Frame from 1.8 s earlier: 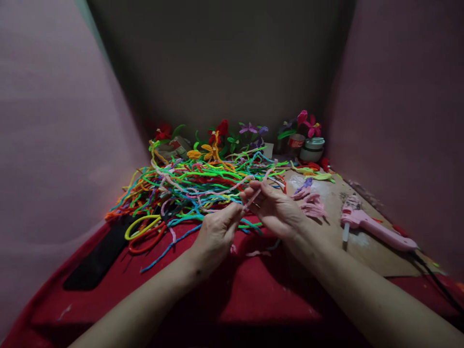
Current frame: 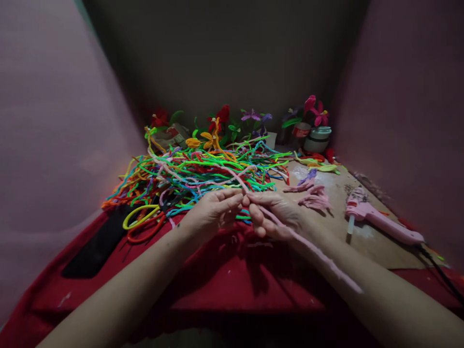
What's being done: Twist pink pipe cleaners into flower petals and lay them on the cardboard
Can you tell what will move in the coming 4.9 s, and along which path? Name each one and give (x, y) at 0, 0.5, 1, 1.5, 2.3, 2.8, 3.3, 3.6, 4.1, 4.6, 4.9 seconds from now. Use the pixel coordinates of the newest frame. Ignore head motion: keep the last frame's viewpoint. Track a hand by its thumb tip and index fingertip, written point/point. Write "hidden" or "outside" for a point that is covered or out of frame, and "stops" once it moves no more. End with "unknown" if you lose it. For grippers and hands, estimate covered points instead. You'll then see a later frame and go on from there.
pink pipe cleaner: (260, 207) (233, 190) (242, 197) (249, 201) (240, 191) (221, 184) (224, 185) (223, 182) (221, 183) (227, 187) (231, 190)
left hand: (242, 197)/(247, 198) (222, 179)/(219, 186) (241, 197)/(240, 202) (246, 207)/(244, 209) (248, 206)/(248, 205) (236, 194)/(234, 198) (242, 198)/(243, 206) (236, 193)/(236, 198) (237, 192)/(232, 204) (238, 197)/(237, 201) (241, 201)/(240, 204)
right hand: (250, 196)/(246, 200) (249, 201)/(241, 187) (248, 191)/(246, 198) (239, 209)/(243, 219) (244, 231)/(241, 240) (241, 208)/(236, 220) (238, 207)/(239, 219) (238, 211)/(243, 219) (239, 214)/(243, 221) (237, 205)/(240, 215) (238, 205)/(242, 214)

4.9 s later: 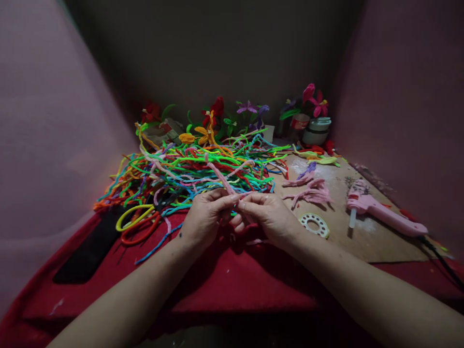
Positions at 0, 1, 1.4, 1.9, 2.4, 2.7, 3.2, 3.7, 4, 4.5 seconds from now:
pink pipe cleaner: (228, 187) (233, 194) (236, 193) (231, 206) (238, 199) (235, 192) (237, 201) (239, 214) (234, 215) (238, 212)
left hand: (239, 198)/(238, 201) (236, 202)/(241, 203) (238, 211)/(237, 218) (236, 204)/(236, 202) (238, 210)/(235, 218) (236, 201)/(233, 207) (238, 209)/(232, 219) (236, 206)/(233, 215) (238, 206)/(234, 213) (237, 202)/(236, 205)
right hand: (236, 202)/(240, 212) (241, 202)/(243, 213) (241, 216)/(246, 227) (245, 205)/(244, 216) (242, 217)/(244, 228) (237, 207)/(240, 219) (244, 204)/(235, 192) (235, 213)/(242, 228) (235, 211)/(241, 222) (234, 216)/(236, 221)

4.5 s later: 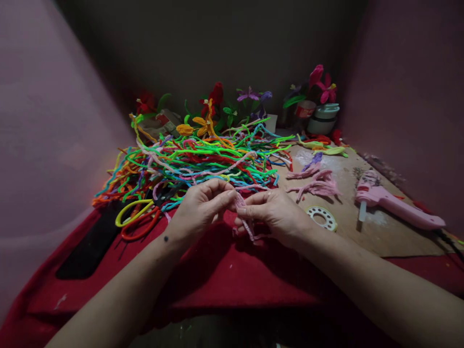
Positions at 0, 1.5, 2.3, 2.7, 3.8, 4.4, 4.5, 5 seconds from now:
pink pipe cleaner: (241, 206) (262, 183) (245, 195) (244, 195) (243, 208) (252, 198) (254, 195) (256, 194)
left hand: (239, 196)/(238, 199) (254, 208)/(251, 218) (250, 197)/(248, 197) (250, 198)/(244, 202) (246, 212)/(243, 218) (249, 215)/(248, 210) (249, 217)/(248, 217) (247, 206)/(242, 207)
right hand: (236, 211)/(238, 216) (256, 181)/(259, 184) (243, 205)/(246, 213) (240, 203)/(244, 213) (240, 203)/(236, 211) (252, 185)/(254, 189) (255, 183)/(258, 186) (257, 183)/(256, 186)

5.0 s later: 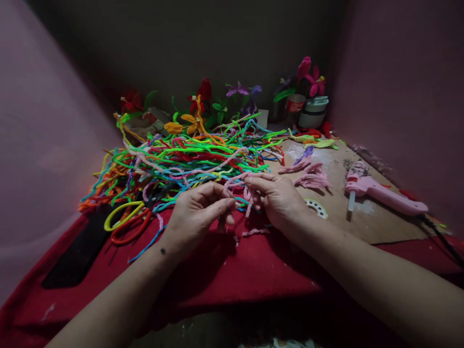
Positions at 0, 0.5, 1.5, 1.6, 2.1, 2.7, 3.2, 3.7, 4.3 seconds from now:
pink pipe cleaner: (246, 190) (239, 195) (241, 197) (241, 197) (239, 197) (236, 193) (242, 193) (239, 185) (232, 184)
left hand: (237, 202)/(232, 204) (237, 205)/(240, 206) (237, 190)/(238, 201) (237, 190)/(237, 200) (239, 196)/(234, 195) (240, 200)/(234, 204) (245, 207)/(243, 198) (235, 195)/(237, 199) (235, 197)/(234, 201)
right hand: (246, 179)/(246, 182) (240, 185)/(238, 187) (240, 185)/(238, 187) (240, 185)/(237, 187) (233, 190)/(234, 193) (238, 188)/(235, 190) (242, 182)/(242, 187) (236, 194)/(237, 196) (238, 187)/(240, 193)

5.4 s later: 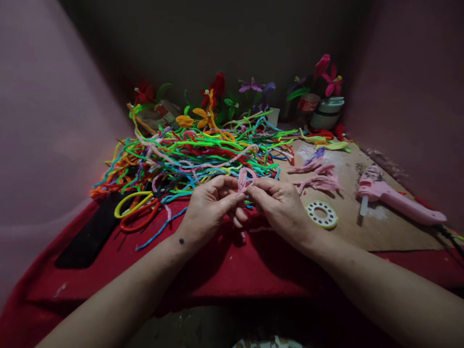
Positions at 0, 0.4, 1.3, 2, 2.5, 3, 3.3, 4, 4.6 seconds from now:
pink pipe cleaner: (244, 182) (245, 180) (253, 190) (252, 189) (244, 188) (238, 200) stops
left hand: (248, 193)/(246, 189) (244, 189)/(245, 192) (249, 204)/(243, 210) (251, 203)/(243, 214) (239, 190)/(240, 186) (237, 194)/(238, 201) (234, 192)/(235, 200) (237, 191)/(237, 198) (239, 192)/(240, 197)
right hand: (251, 188)/(252, 205) (248, 188)/(249, 204) (254, 172)/(258, 187) (255, 174)/(258, 188) (240, 192)/(248, 209) (235, 202)/(242, 221) (235, 201)/(241, 214) (236, 204)/(239, 211) (236, 203)/(246, 214)

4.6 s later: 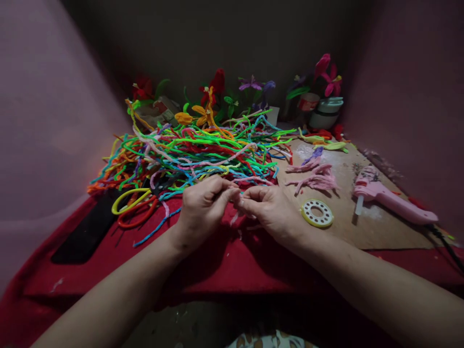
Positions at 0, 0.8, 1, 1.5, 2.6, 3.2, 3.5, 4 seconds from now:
pink pipe cleaner: (237, 199) (238, 188) (240, 187) (243, 180) (254, 170) (257, 172) (252, 181) (250, 177)
left hand: (237, 190)/(238, 195) (245, 190)/(238, 199) (244, 190)/(240, 198) (245, 176)/(243, 182) (238, 170)/(242, 178) (259, 191)/(252, 204) (236, 196)/(240, 203) (233, 167)/(234, 175)
right hand: (234, 201)/(243, 212) (237, 199)/(243, 204) (237, 199)/(244, 203) (239, 189)/(247, 192) (251, 170)/(256, 172) (249, 176)/(250, 181) (243, 184)/(247, 191) (247, 180)/(250, 185)

